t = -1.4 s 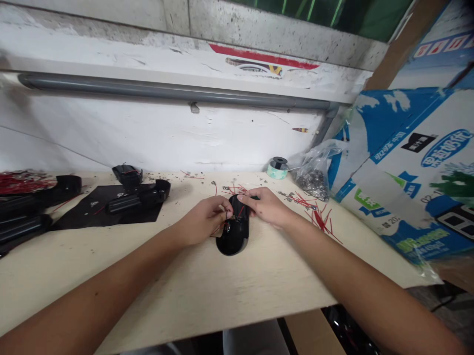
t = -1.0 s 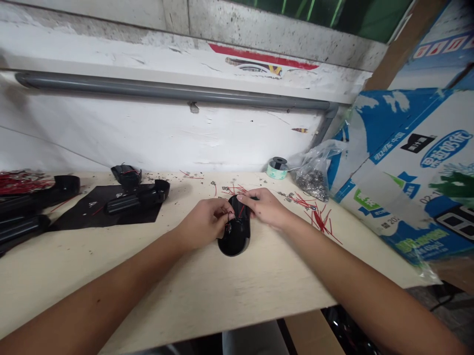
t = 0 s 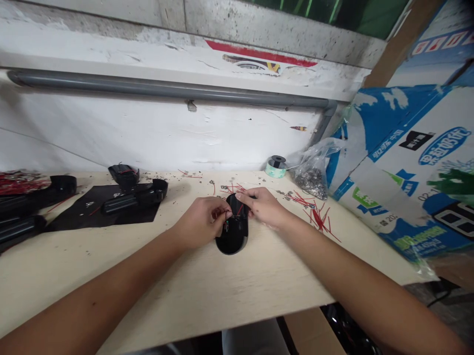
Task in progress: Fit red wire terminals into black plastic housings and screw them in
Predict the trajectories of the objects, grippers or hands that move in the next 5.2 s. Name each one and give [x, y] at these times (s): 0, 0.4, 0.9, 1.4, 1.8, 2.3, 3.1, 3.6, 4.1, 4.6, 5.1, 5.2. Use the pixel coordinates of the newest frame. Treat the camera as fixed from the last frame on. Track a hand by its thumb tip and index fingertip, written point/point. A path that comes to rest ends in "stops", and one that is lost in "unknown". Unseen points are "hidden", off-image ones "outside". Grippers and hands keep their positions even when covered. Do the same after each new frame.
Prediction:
black plastic housing: [233, 227] [233, 226] [234, 226] [234, 225] [236, 210] [236, 207] [237, 206] [234, 216] [234, 218] [235, 217] [224, 200] [224, 200]
small green screwdriver: hidden hidden hidden hidden hidden hidden hidden hidden hidden [250, 196] [241, 190] [237, 193]
red wire with metal terminal: [227, 219] [228, 219] [228, 220] [229, 220] [222, 205] [226, 206] [222, 211] [210, 230] [210, 232] [212, 233] [211, 221] [211, 221]
left hand: [230, 214]/[231, 218] [231, 213]/[231, 219] [226, 216]/[232, 222] [227, 217]/[232, 222] [219, 208]/[227, 202] [228, 209]/[227, 211] [227, 213]/[233, 203] [231, 214]/[236, 215] [231, 218]/[234, 219] [230, 209]/[232, 210] [220, 196]/[221, 192] [220, 197]/[222, 193]
right hand: [234, 194]/[240, 205] [234, 193]/[240, 206] [234, 194]/[238, 204] [234, 193]/[239, 205] [244, 183]/[249, 195] [244, 180]/[247, 193] [246, 178]/[250, 193] [241, 184]/[243, 195] [239, 186]/[240, 196] [243, 184]/[240, 185] [235, 194]/[238, 188] [233, 195]/[238, 198]

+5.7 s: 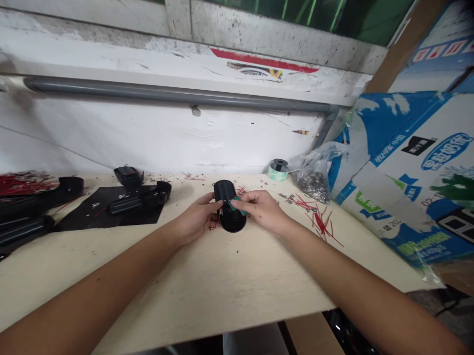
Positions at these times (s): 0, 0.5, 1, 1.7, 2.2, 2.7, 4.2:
small green screwdriver: [239, 205] [238, 205] [237, 205] [248, 206] [247, 195] [248, 211] hidden
red wire with metal terminal: [216, 223] [216, 225] [217, 227] [213, 222] [209, 223] [212, 223] [227, 212]
left hand: [227, 202]/[229, 197] [231, 202]/[230, 200] [232, 202]/[231, 201] [225, 202]/[229, 198] [224, 202]/[230, 199] [228, 200]/[233, 197] [228, 206]/[232, 212]
right hand: [233, 201]/[241, 210] [230, 200]/[240, 213] [230, 203]/[243, 213] [239, 201]/[253, 212] [244, 198]/[257, 202] [235, 193]/[237, 202] [236, 195]/[244, 208]

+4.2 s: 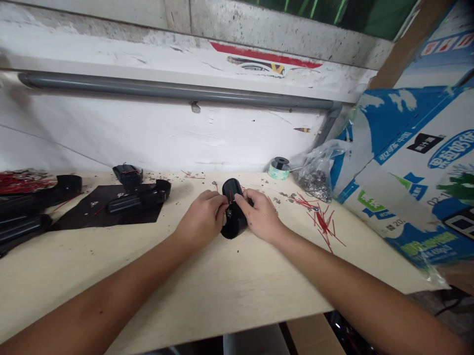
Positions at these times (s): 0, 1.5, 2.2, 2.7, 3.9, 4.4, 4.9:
black plastic housing: [233, 209] [233, 209] [233, 212] [235, 206] [242, 207] [243, 206] [240, 200]
red wire with metal terminal: [227, 211] [227, 210] [228, 213] [225, 209] [221, 222] [225, 217] [227, 214]
left hand: [228, 205]/[232, 211] [227, 204]/[229, 208] [226, 207]/[230, 213] [223, 195]/[229, 196] [224, 206]/[234, 205] [219, 213]/[239, 207] [217, 210]/[240, 198]
right hand: [236, 194]/[245, 207] [234, 195]/[242, 207] [234, 197]/[244, 209] [238, 192]/[240, 203] [240, 195]/[236, 197] [241, 195]/[236, 195] [244, 186]/[247, 198]

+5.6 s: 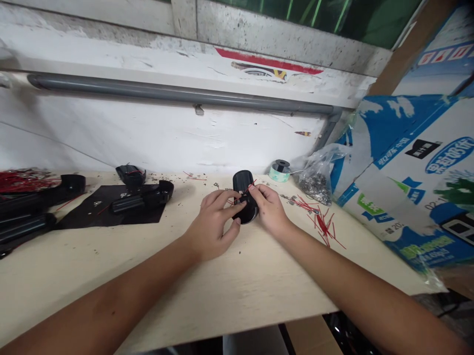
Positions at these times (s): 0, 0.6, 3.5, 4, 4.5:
black plastic housing: [25, 229] [25, 229] hidden hidden [158, 186]

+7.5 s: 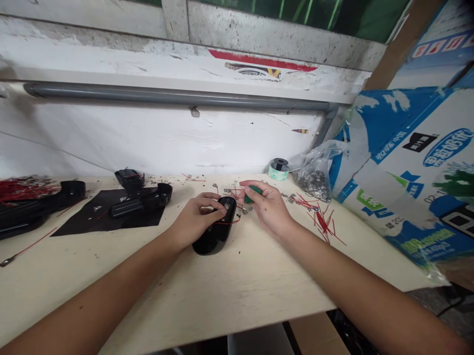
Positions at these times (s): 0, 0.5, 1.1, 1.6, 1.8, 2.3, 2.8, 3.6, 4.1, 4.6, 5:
small green screwdriver: [253, 193] [252, 196] [241, 199] [238, 204] stops
left hand: [229, 210]/[227, 214] [230, 213]/[229, 216] [231, 215]/[231, 219] stops
right hand: [243, 188]/[240, 186] [250, 188]/[237, 178] [233, 199]/[231, 197] [228, 204]/[230, 207] [229, 205]/[230, 207] [227, 209]/[231, 207] [227, 207]/[231, 207] [231, 206]/[233, 215] [231, 206]/[236, 215] [231, 207]/[239, 219] [231, 208]/[238, 218]

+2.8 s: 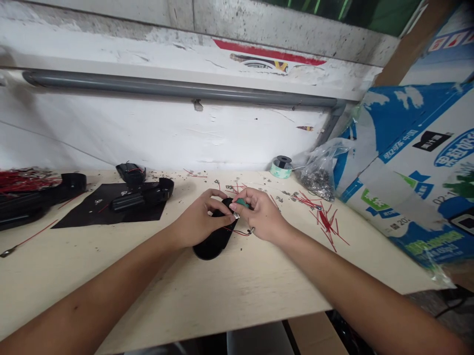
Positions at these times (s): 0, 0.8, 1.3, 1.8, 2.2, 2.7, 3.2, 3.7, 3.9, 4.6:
black plastic housing: [216, 233] [216, 231] [216, 231] [216, 232] [216, 232] [217, 230] [223, 225] [229, 231] [229, 228] [232, 220]
small green screwdriver: [241, 204] [240, 202] [240, 202] [240, 203] [241, 203] [257, 190] [247, 217] [249, 217] [250, 216] [249, 213]
left hand: [236, 217]/[235, 221] [235, 215]/[233, 218] [234, 215]/[233, 219] [235, 216]/[234, 220] [235, 215]/[234, 219] [235, 212]/[232, 216] [226, 200]/[229, 194] [226, 211]/[245, 205] [226, 207]/[231, 202] [232, 216]/[229, 219]
right hand: [230, 203]/[234, 203] [234, 202]/[236, 211] [234, 202]/[239, 211] [233, 203]/[241, 216] [234, 204]/[240, 215] [249, 185]/[245, 180] [231, 195]/[238, 210] [232, 199]/[240, 212] [233, 196]/[240, 212] [236, 191]/[237, 207]

